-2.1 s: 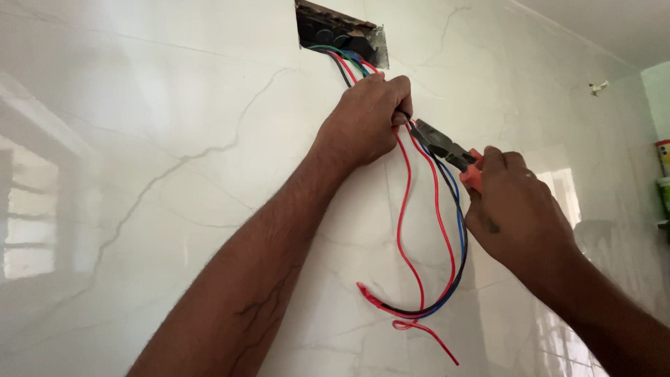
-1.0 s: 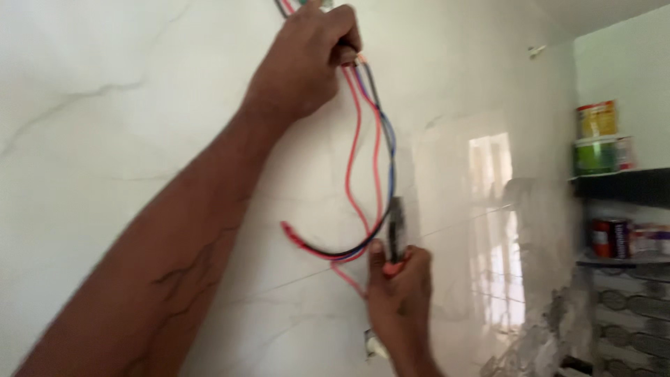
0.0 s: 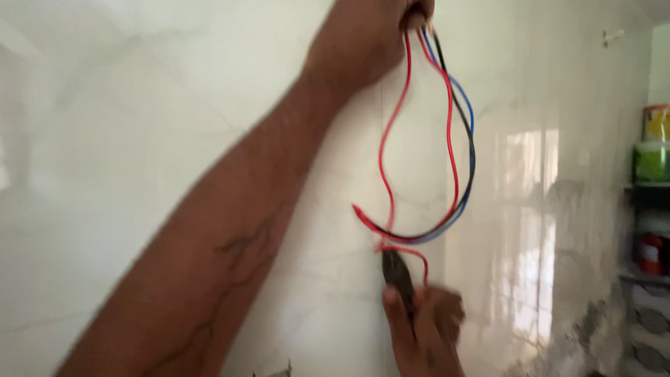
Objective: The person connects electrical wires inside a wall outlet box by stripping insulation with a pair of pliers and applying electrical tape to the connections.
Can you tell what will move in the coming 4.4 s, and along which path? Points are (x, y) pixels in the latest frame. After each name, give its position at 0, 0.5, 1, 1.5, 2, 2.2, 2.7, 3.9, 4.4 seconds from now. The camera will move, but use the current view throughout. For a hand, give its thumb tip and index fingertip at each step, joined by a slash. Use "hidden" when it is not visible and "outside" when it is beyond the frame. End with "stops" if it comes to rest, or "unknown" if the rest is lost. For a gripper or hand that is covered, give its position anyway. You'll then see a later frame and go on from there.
bundle of red, black and blue wires: (465, 157) (447, 161) (430, 162) (445, 155) (440, 167) (443, 165) (444, 165) (600, 63) (550, 98)
long single red wire: (382, 157) (380, 160) (368, 169) (374, 168) (377, 168) (376, 168) (368, 168) (378, 160) (365, 166)
left hand: (402, 21)/(411, 19) (394, 28)/(395, 26) (378, 24)/(377, 13) outside outside outside (379, 10)/outside outside outside
right hand: (387, 290)/(415, 293) (392, 278)/(412, 285) outside outside (392, 9)/outside (390, 17)/outside (442, 1)/(452, 7) outside (425, 22)/(419, 5)

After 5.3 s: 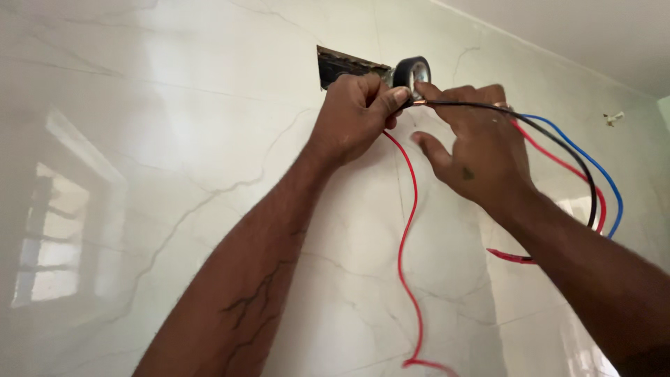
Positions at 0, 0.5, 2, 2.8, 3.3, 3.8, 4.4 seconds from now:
roll of black electrical tape: (411, 78) (455, 113) (422, 89) (445, 99) (433, 92) (435, 101) (435, 126)
bundle of red, black and blue wires: (588, 173) (553, 266) (595, 160) (565, 259) (602, 149) (544, 279) (595, 163)
long single red wire: (401, 251) (424, 245) (407, 249) (417, 241) (402, 246) (421, 246) (412, 252)
left hand: (405, 89)/(391, 116) (420, 112)/(423, 99) (437, 101)/(401, 118) (427, 126)/(422, 115) (420, 109)/(406, 122) (423, 126)/(408, 125) (418, 112)/(405, 116)
right hand: (424, 138)/(424, 96) (494, 77)/(464, 117) (454, 145)/(461, 132) (495, 96)/(462, 119) (445, 146)/(442, 99) (467, 121)/(449, 111) (445, 145)/(450, 135)

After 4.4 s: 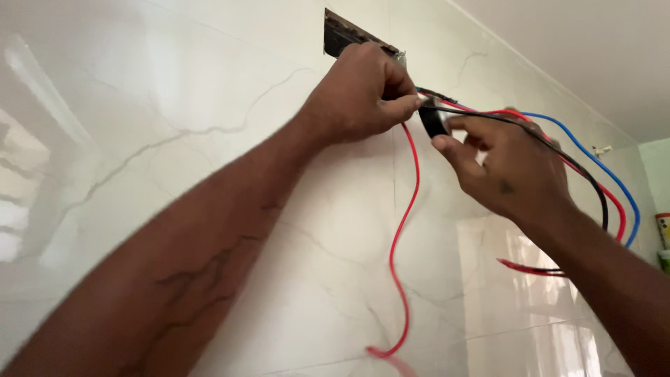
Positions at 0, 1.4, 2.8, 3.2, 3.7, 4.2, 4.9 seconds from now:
roll of black electrical tape: (432, 120) (432, 61) (424, 77) (430, 95) (442, 97) (432, 97) (434, 152)
bundle of red, black and blue wires: (594, 173) (573, 185) (598, 175) (593, 189) (614, 187) (622, 156) (570, 199)
long single red wire: (393, 251) (385, 258) (385, 266) (387, 272) (383, 265) (396, 264) (402, 259)
left hand: (417, 101)/(402, 106) (434, 97)/(406, 108) (418, 102)/(400, 126) (411, 121)/(401, 131) (414, 132)/(401, 132) (423, 126)/(395, 125) (421, 118)/(414, 120)
right hand: (440, 141)/(446, 133) (444, 155)/(449, 129) (441, 164)/(455, 96) (445, 151)/(467, 98) (435, 144)/(446, 110) (492, 83)/(458, 116) (454, 140)/(445, 166)

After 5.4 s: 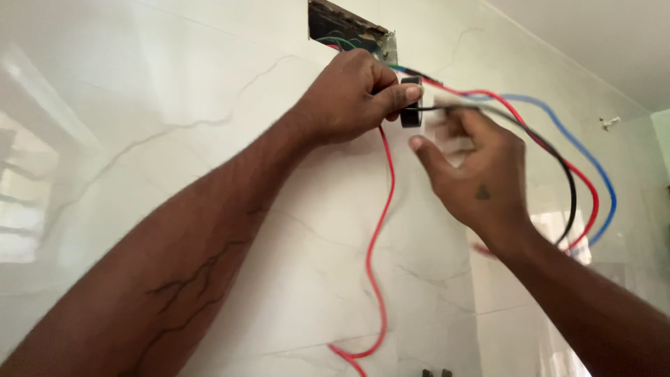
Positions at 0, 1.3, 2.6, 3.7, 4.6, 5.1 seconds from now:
roll of black electrical tape: (411, 102) hidden (145, 75) hidden (358, 52) (358, 52)
bundle of red, black and blue wires: (571, 162) (531, 195) outside (330, 241) (436, 243) (392, 241)
long single red wire: (370, 257) (384, 258) outside (359, 222) (329, 74) (286, 42)
left hand: (421, 93)/(389, 114) (388, 130)/(387, 138) outside (343, 72)/(345, 53) outside unknown
right hand: (415, 142)/(438, 106) (405, 155)/(414, 189) (133, 86)/(159, 76) (363, 128)/(363, 129) (384, 149)/(391, 139) (383, 160)/(392, 155)

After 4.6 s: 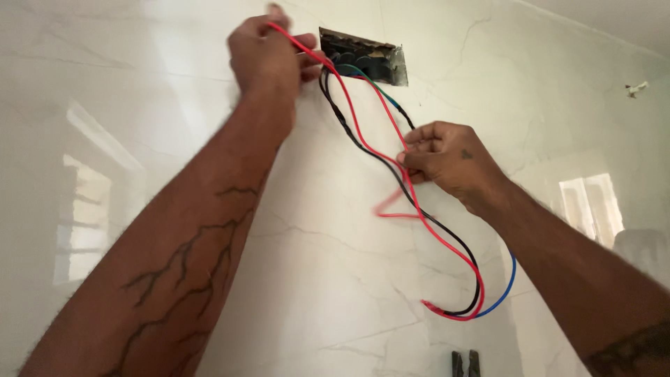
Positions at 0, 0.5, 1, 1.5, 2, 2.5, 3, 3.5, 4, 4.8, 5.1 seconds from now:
red-handled pliers: (465, 363) (465, 363) (465, 363) (465, 363) (465, 363) (465, 363) (451, 363) (468, 343) (577, 318) (428, 202) (436, 180)
bundle of red, black and blue wires: (452, 239) (414, 238) (406, 234) (403, 241) (406, 248) stops
long single red wire: (345, 99) (313, 94) (238, 82) (379, 91) (462, 149) (503, 188) (468, 191) (443, 208) (438, 214) (456, 171) (458, 150)
right hand: (400, 157)/(405, 145) (399, 166)/(407, 159) (402, 173)/(407, 168) (393, 153)/(403, 128) (460, 99)/(431, 120) (469, 105)/(450, 132) (465, 326)/(467, 334) (496, 311)/(492, 320) (588, 288)/(562, 301) (411, 193)/(399, 218) (420, 185)/(417, 196)

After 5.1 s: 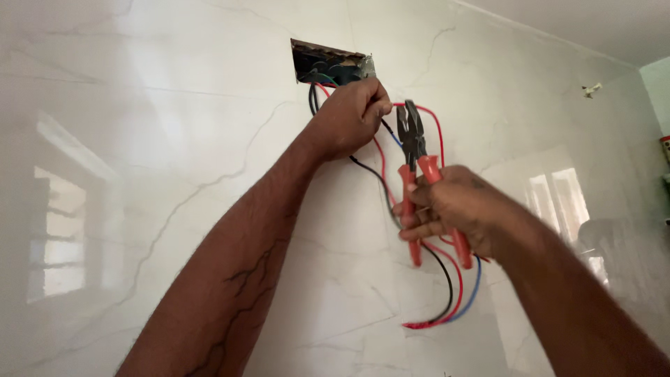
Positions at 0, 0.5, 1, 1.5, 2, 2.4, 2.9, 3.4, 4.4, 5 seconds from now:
red-handled pliers: (422, 176) (416, 158) (436, 157) (442, 159) (439, 167) (434, 167) (431, 169) (429, 172) (592, 173) (516, 146)
long single red wire: (441, 147) (446, 133) (447, 125) (488, 169) (466, 148) (456, 146) (458, 147) (453, 149) (402, 76) (298, 30)
left hand: (386, 103)/(379, 108) (388, 101)/(380, 108) (395, 95)/(388, 101) (392, 106)/(389, 106) (402, 105)/(406, 106) (401, 106)/(406, 107) (402, 103)/(399, 110) (402, 102)/(402, 110) (391, 70)/(377, 63) (309, 45)/(320, 51)
right hand: (405, 183)/(402, 195) (403, 156)/(396, 167) (423, 148)/(412, 165) (409, 161)/(437, 193) (417, 158)/(423, 193) (413, 155)/(416, 195) (413, 154)/(406, 189) (413, 158)/(403, 191) (529, 160)/(521, 161) (480, 164)/(465, 190)

